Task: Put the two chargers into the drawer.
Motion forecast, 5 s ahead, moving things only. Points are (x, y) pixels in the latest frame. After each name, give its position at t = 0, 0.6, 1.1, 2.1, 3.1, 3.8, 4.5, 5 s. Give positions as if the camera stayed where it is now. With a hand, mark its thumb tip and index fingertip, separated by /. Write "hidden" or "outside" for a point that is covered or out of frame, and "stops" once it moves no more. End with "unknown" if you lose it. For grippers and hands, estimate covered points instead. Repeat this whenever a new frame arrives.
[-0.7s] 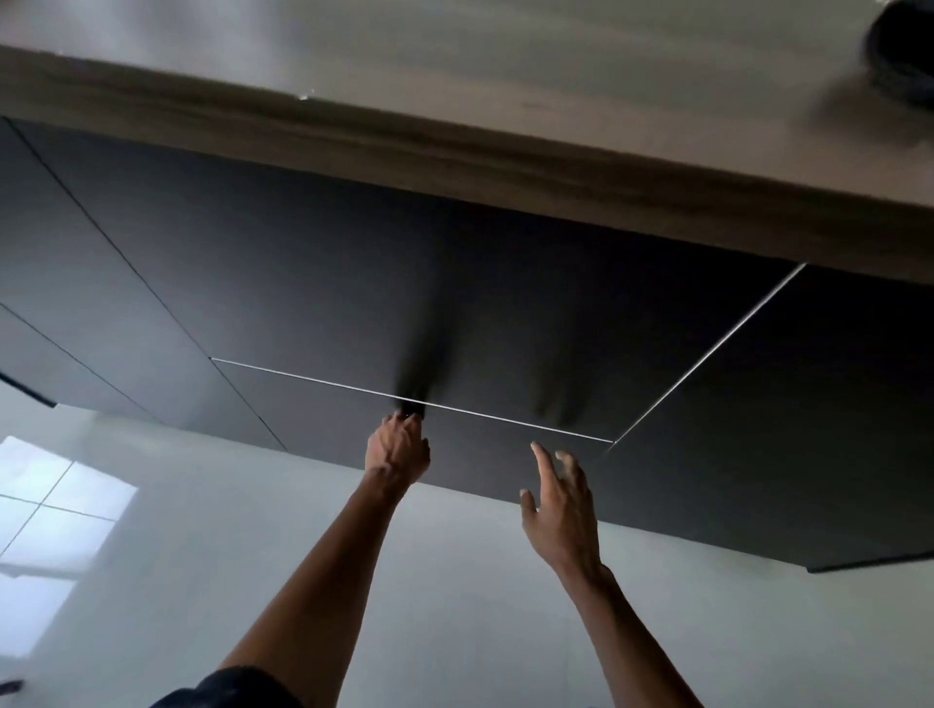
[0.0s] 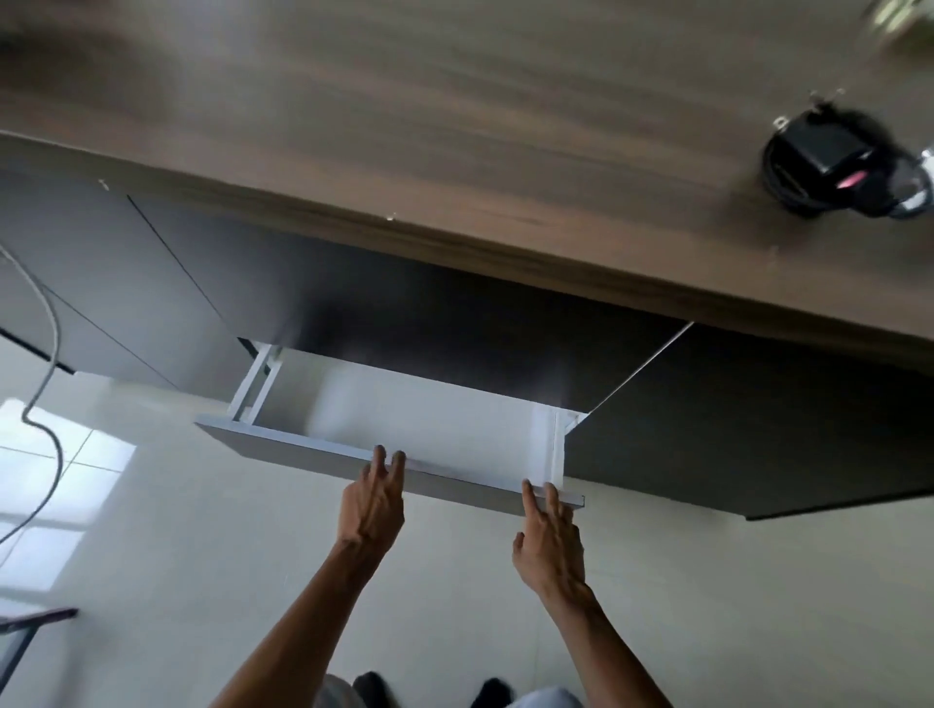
grey drawer with white interior: (401, 431) (385, 457) stops
black charger with coiled cable: (836, 163) (836, 163) (836, 163) (760, 162) (405, 466) (401, 480) (421, 494) (417, 492)
white charger with coiled cable: (925, 175) (925, 175) (925, 175) (884, 192) (516, 478) (482, 498) stops
left hand: (384, 489)/(395, 463) (474, 552)/(464, 450) outside/(839, 108) (838, 157)/(745, 135) (426, 485)/(416, 440) (413, 492)/(408, 459) (423, 500)/(421, 464) (324, 499)/(333, 555)
right hand: (520, 531)/(529, 478) (617, 633)/(661, 557) outside (881, 191)/(907, 142) (482, 476)/(503, 460) (463, 509)/(487, 477) (488, 513)/(489, 506) (490, 535)/(473, 595)

